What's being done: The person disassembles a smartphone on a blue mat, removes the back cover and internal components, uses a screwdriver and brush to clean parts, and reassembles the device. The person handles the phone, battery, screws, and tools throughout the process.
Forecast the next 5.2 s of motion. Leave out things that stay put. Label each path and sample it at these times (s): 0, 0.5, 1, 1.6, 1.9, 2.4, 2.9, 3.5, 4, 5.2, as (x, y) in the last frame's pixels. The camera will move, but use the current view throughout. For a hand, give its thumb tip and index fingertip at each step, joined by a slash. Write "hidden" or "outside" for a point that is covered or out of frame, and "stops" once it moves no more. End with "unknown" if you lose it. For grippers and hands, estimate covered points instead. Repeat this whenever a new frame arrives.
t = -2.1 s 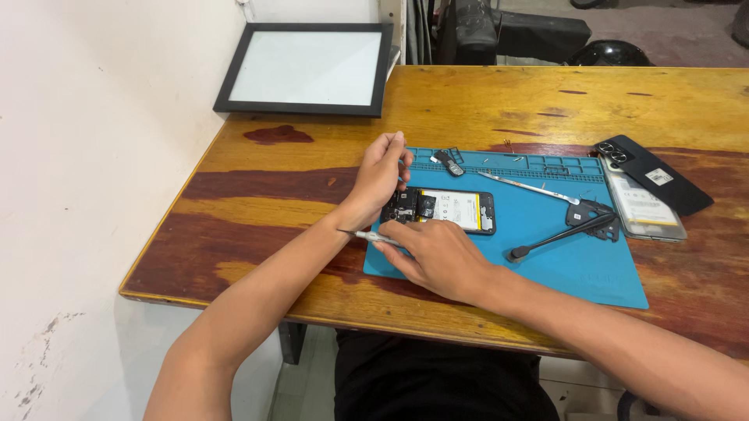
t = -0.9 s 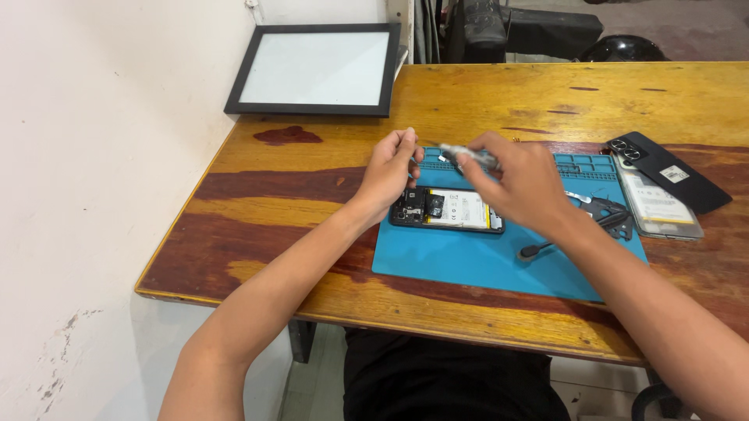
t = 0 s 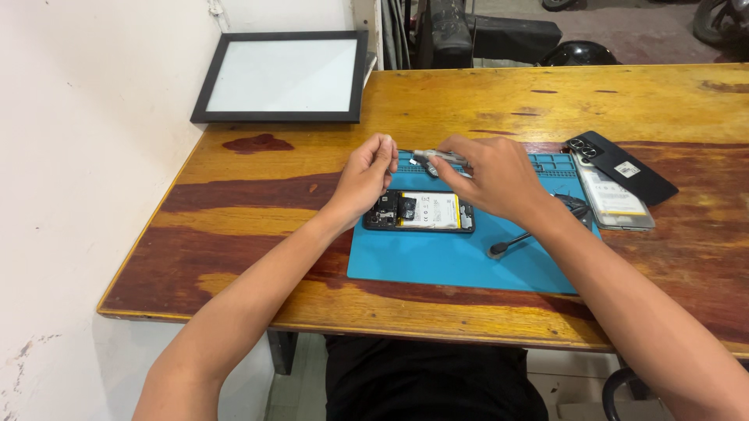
silver precision screwdriver: (442, 157) (442, 156) (441, 157) (446, 157) (467, 139) (466, 134) (475, 147) (466, 154) (460, 165) (451, 172)
left hand: (391, 140)/(395, 161) (394, 141)/(400, 160) (395, 143)/(400, 160) (402, 153)/(403, 162) (417, 167)/(418, 171) (421, 172)/(432, 172) (429, 209)/(430, 197) (428, 210)/(429, 199) (424, 208)/(424, 198) (419, 216)/(420, 203)
right hand: (433, 163)/(443, 155) (433, 163)/(442, 156) (433, 163)/(442, 156) (435, 169)/(441, 151) (446, 151)/(459, 142) (452, 139)/(463, 120) (465, 156)/(467, 120) (462, 141)/(449, 120) (456, 153)/(444, 133) (439, 157)/(435, 134)

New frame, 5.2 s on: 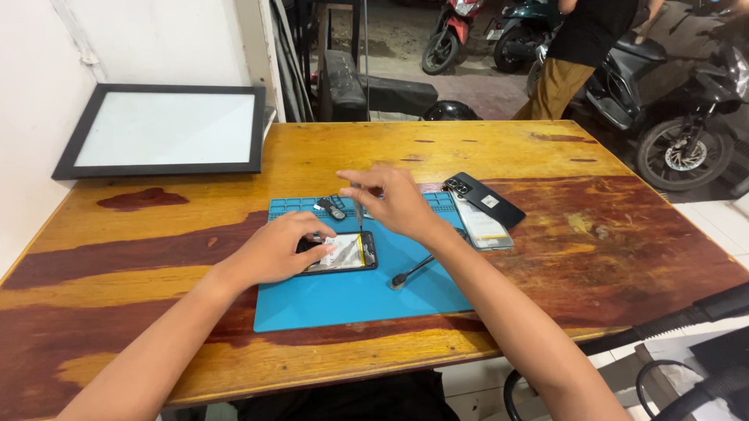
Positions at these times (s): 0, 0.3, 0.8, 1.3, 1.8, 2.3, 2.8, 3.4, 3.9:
opened black smartphone: (332, 253) (327, 253) (322, 258) (315, 262) (313, 260) (320, 268) (309, 282) stops
silver precision screwdriver: (358, 207) (356, 206) (365, 200) (401, 202) (397, 207) (389, 195) (386, 182) (337, 231) (331, 238)
flat metal pry tool: (376, 224) (376, 224) (376, 224) (376, 224) (364, 226) (341, 222) (296, 214) (191, 282) (197, 287)
left hand: (331, 251)/(332, 238) (330, 250)/(331, 238) (333, 251)/(334, 240) (332, 252)/(333, 240) (329, 280)/(327, 231) (342, 289)/(341, 225) (311, 197)/(333, 202) (267, 176)/(310, 190) (276, 177)/(314, 197)
right hand: (346, 194)/(341, 173) (344, 194)/(339, 174) (360, 177)/(349, 164) (397, 226)/(394, 213) (401, 226)/(393, 213) (380, 203)/(379, 193) (357, 187)/(371, 183) (306, 234)/(320, 232) (299, 243)/(310, 241)

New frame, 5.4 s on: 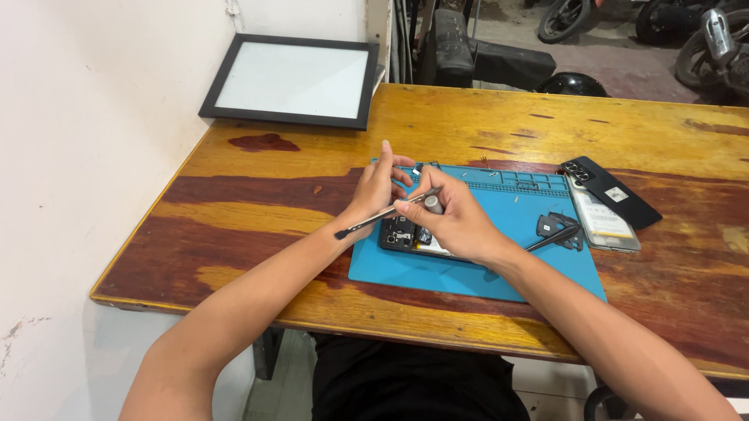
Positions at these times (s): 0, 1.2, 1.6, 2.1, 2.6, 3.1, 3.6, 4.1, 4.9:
flat metal pry tool: (387, 213) (379, 222) (392, 208) (378, 223) (391, 209) (385, 217) (396, 221) (407, 226) (441, 192)
left hand: (385, 143)/(414, 167) (386, 143)/(414, 167) (384, 142)/(414, 167) (386, 143)/(414, 166) (386, 141)/(414, 166) (381, 141)/(411, 164) (386, 141)/(415, 165) (389, 142)/(417, 167) (409, 149)/(409, 160)
right hand: (401, 207)/(413, 207) (392, 216)/(409, 215) (406, 200)/(422, 202) (392, 215)/(410, 216) (405, 203)/(420, 204) (400, 206)/(414, 206) (415, 216)/(410, 211) (388, 255)/(339, 238) (426, 195)/(431, 183)

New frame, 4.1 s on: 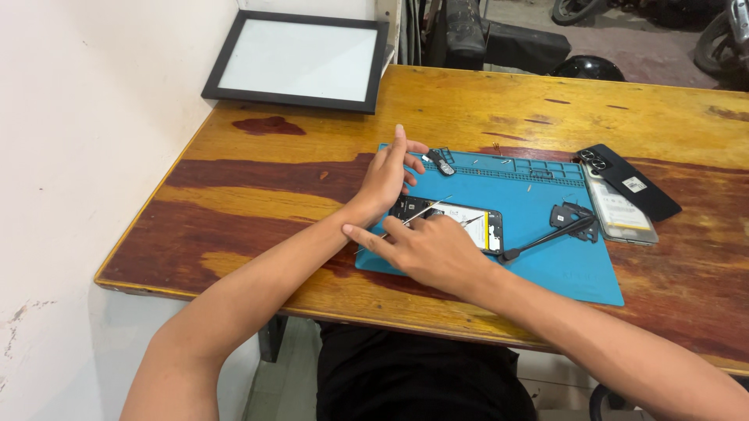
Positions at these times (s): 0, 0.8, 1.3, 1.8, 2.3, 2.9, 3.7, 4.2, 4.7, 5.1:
opened black smartphone: (451, 222) (451, 222) (454, 225) (455, 223) (443, 224) (437, 225) (460, 226) (469, 226) (458, 227) (456, 226)
silver precision screwdriver: hidden hidden (498, 162) (494, 164) (501, 154) (516, 145) hidden hidden (506, 227) (506, 227)
flat metal pry tool: (415, 215) (452, 181) (475, 160) (472, 166) (475, 157) (491, 138) (455, 169) (461, 166) (479, 171) (490, 156)
left hand: (398, 128)/(426, 155) (419, 136)/(418, 148) (444, 203)/(432, 188) (433, 246)/(434, 201) (427, 254)/(424, 199) (430, 256)/(428, 195) (443, 234)/(426, 218) (432, 233)/(434, 214) (439, 239)/(431, 215) (432, 261)/(436, 205)
right hand: (396, 245)/(345, 227) (436, 184)/(441, 171) (462, 155)/(480, 155) (460, 159)/(478, 165) (473, 142)/(475, 152) (490, 126)/(484, 135) (473, 168)/(455, 170) (459, 172)/(462, 176) (494, 173)/(488, 179) (496, 168)/(492, 166)

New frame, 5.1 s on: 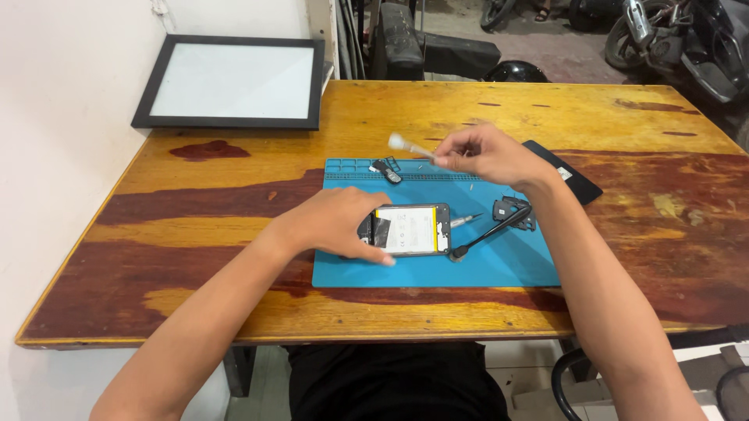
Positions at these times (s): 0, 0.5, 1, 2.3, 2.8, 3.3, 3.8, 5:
opened black smartphone: (394, 230) (392, 231) (392, 234) (338, 179) (328, 194) (325, 189) (320, 201) (328, 207)
flat metal pry tool: (431, 154) (441, 216) (429, 208) (349, 243) (399, 205) (406, 200) (414, 194) (414, 194)
black cleaning brush: (491, 232) (491, 232) (491, 232) (491, 232) (491, 232) (491, 232) (491, 232) (473, 216)
left hand: (387, 264)/(385, 208) (367, 248)/(395, 201) (364, 255)/(397, 207) (318, 135)/(333, 123) (303, 161)/(358, 136) (297, 157)/(364, 123) (319, 149)/(371, 143) (330, 140)/(369, 146)
right hand: (437, 166)/(434, 164) (443, 223)/(441, 229) (436, 210)/(434, 216) (345, 245)/(364, 235) (393, 209)/(419, 206) (401, 207)/(424, 197) (425, 212)/(424, 192) (475, 228)/(471, 219)

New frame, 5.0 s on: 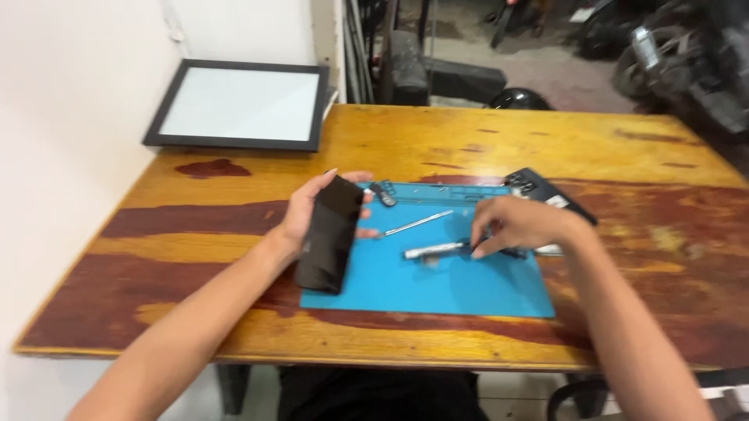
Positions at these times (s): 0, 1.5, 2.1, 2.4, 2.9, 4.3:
opened black smartphone: (329, 234) (347, 241) stops
black cleaning brush: (468, 249) (393, 258) (397, 231) (374, 260) (376, 270) (382, 244)
left hand: (333, 170)/(371, 176) (328, 168)/(384, 177) (325, 166)/(387, 174) (318, 163)/(383, 180) (327, 163)/(385, 178) (323, 167)/(379, 180)
right hand: (475, 259)/(471, 249) (408, 272)/(377, 262) (422, 231)/(420, 234) (396, 261)/(402, 261) (390, 275)/(395, 275) (387, 255)/(395, 255)

